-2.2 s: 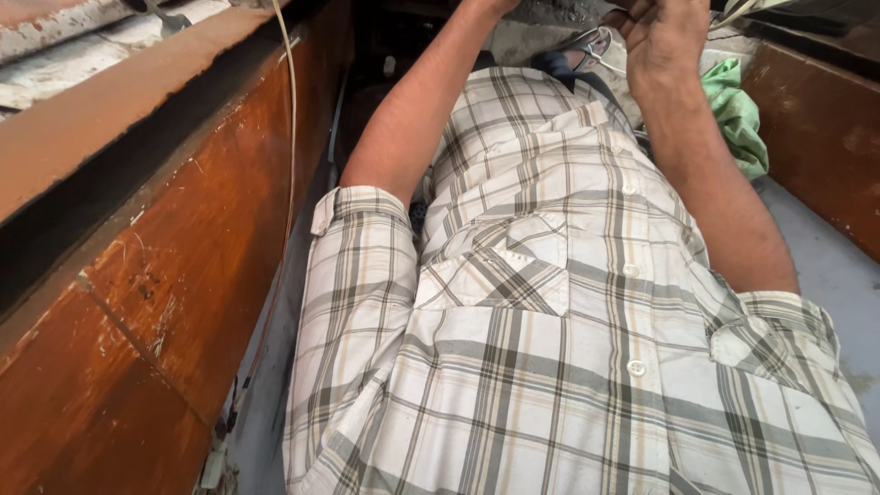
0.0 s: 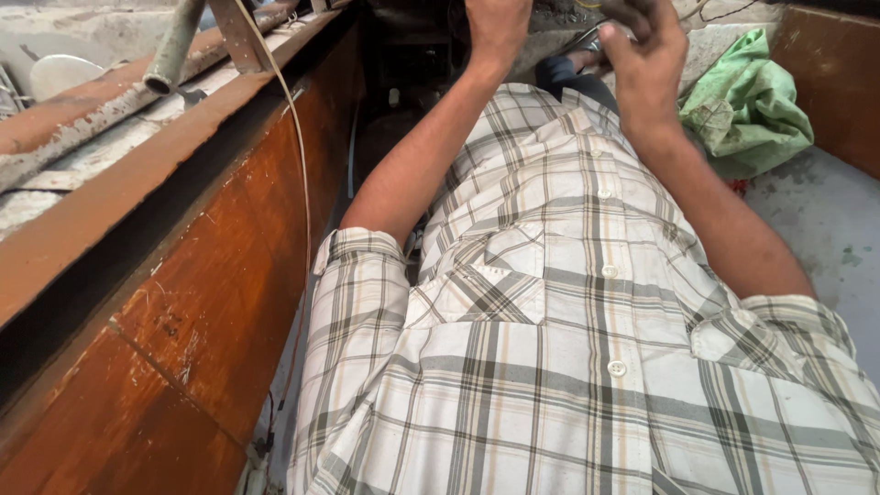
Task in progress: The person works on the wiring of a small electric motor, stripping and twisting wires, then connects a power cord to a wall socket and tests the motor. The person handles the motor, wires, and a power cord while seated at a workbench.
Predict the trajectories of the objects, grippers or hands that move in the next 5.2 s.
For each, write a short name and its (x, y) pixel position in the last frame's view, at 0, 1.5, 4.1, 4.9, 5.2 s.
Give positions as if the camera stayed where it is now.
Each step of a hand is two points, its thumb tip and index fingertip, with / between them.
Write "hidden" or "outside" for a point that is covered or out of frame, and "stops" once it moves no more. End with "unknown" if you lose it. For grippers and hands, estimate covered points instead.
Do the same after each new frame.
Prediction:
right hand: (609, 31)/(619, 4) (611, 9)/(605, 23) (611, 40)/(602, 59) (624, 41)/(610, 59) (627, 41)/(611, 62)

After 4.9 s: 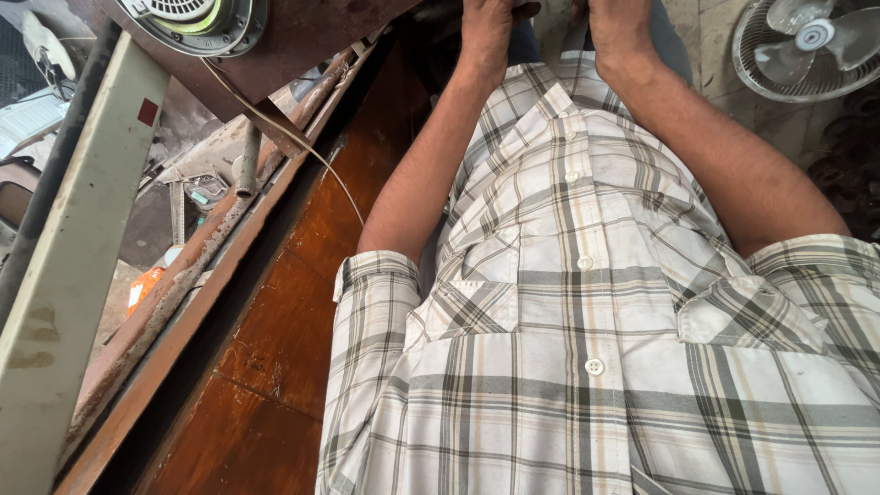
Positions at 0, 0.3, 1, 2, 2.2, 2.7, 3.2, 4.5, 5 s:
right hand: outside outside/(577, 1) outside outside outside outside outside outside outside

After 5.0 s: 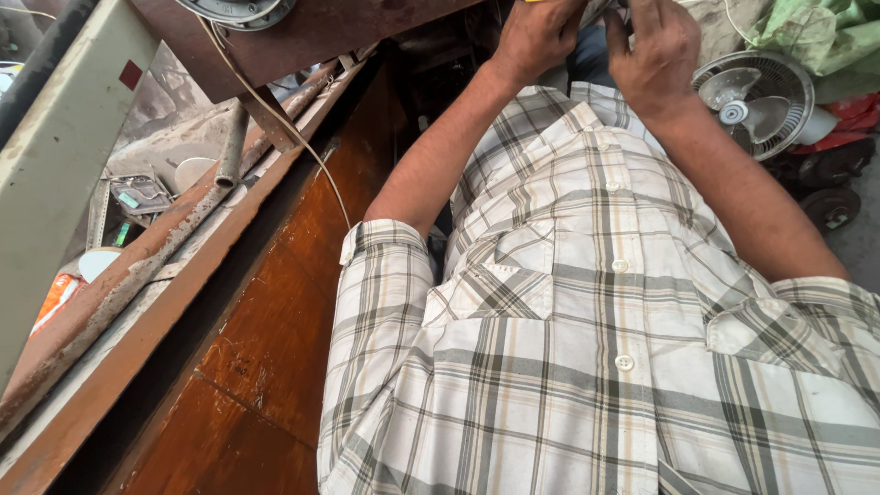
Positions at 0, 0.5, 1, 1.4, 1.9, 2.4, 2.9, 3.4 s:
left hand: (584, 7)/outside (580, 13)/outside (571, 20)/outside (581, 18)/outside (602, 18)/(589, 10) (581, 2)/(586, 2) (587, 2)/(594, 2) (586, 1)/(593, 1)
right hand: (614, 21)/outside outside (621, 2)/(609, 8) (611, 8)/(598, 20) (613, 9)/(597, 26) (599, 13)/(607, 15) (600, 7)/(600, 6) outside/(602, 4)

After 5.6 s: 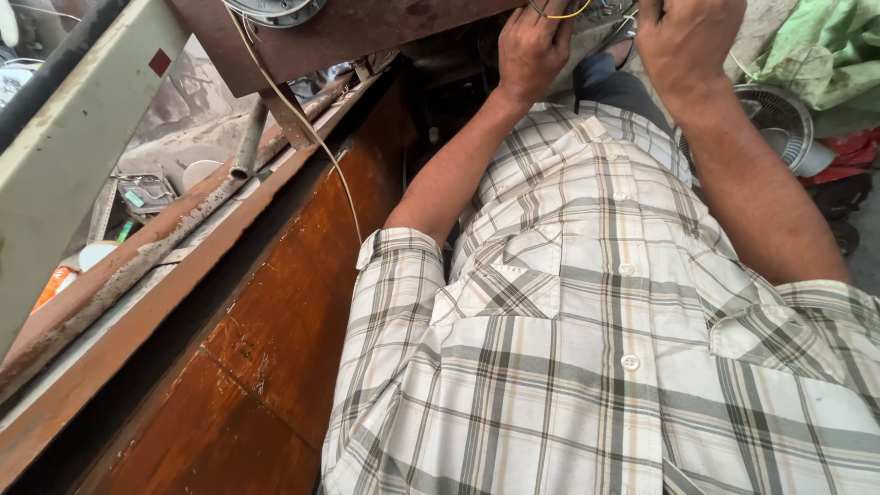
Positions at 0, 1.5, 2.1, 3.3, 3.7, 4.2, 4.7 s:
bundle of yellow, red and grey motor wires: (562, 11) outside outside outside outside outside outside
left hand: (569, 16)/outside outside outside (539, 11)/outside outside outside outside
right hand: outside/(662, 2) (563, 21)/outside (552, 87)/(556, 74) (564, 31)/outside (550, 0)/outside outside outside

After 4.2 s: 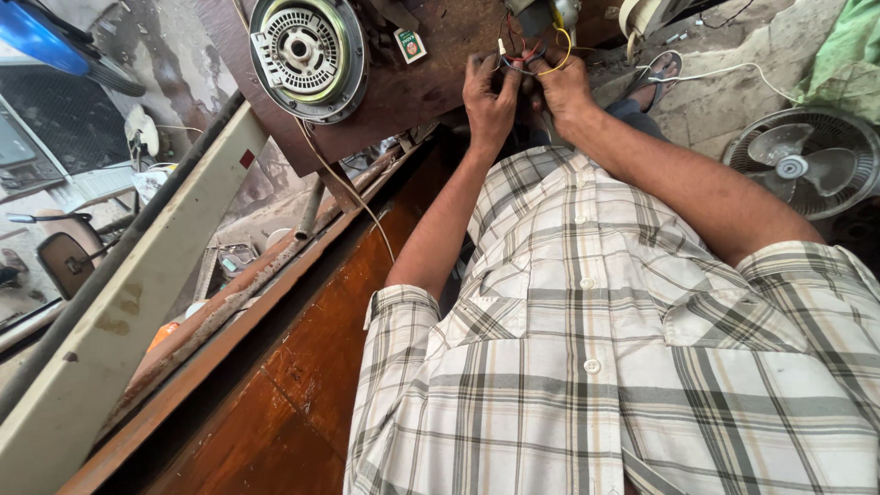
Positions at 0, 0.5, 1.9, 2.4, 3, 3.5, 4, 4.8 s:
left hand: (516, 64)/(510, 56) (504, 70)/(495, 60) (527, 79)/(531, 74) (533, 78)/(528, 64) (553, 70)/(553, 57) (536, 72)/(534, 53) (541, 67)/(539, 57) (542, 70)/(544, 58)
right hand: (526, 56)/(522, 61) (532, 64)/(532, 59) (568, 60)/(564, 49) (539, 66)/(536, 59) (542, 57)/(545, 58) (549, 61)/(548, 51) (546, 66)/(539, 58) (554, 59)/(567, 48)

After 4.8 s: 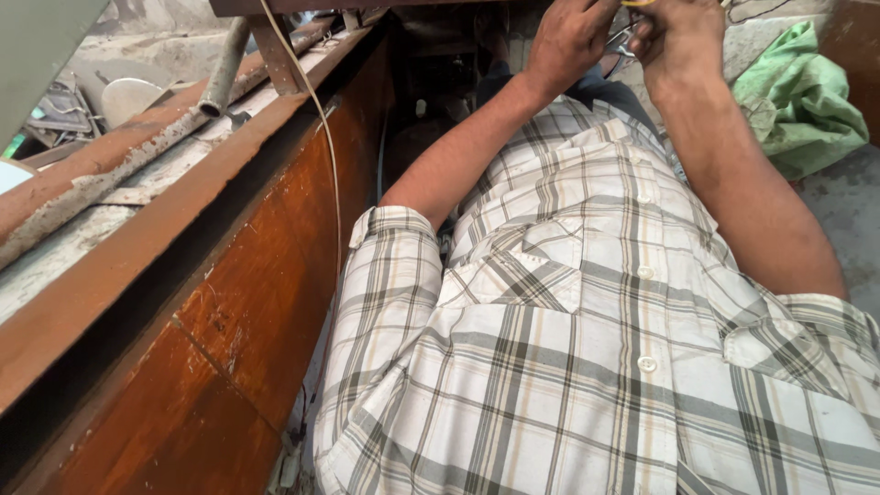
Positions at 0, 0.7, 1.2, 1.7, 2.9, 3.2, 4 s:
bundle of yellow, red and grey motor wires: (633, 4) outside (632, 3) outside outside outside outside
left hand: (608, 12)/outside (614, 8)/outside (611, 20)/(621, 2) (609, 18)/outside (598, 13)/outside (598, 11)/outside (594, 7)/outside
right hand: (638, 4)/outside (642, 19)/outside (636, 7)/(645, 2) (640, 26)/(657, 4) (605, 10)/(607, 11) (605, 28)/(612, 17) (607, 23)/outside

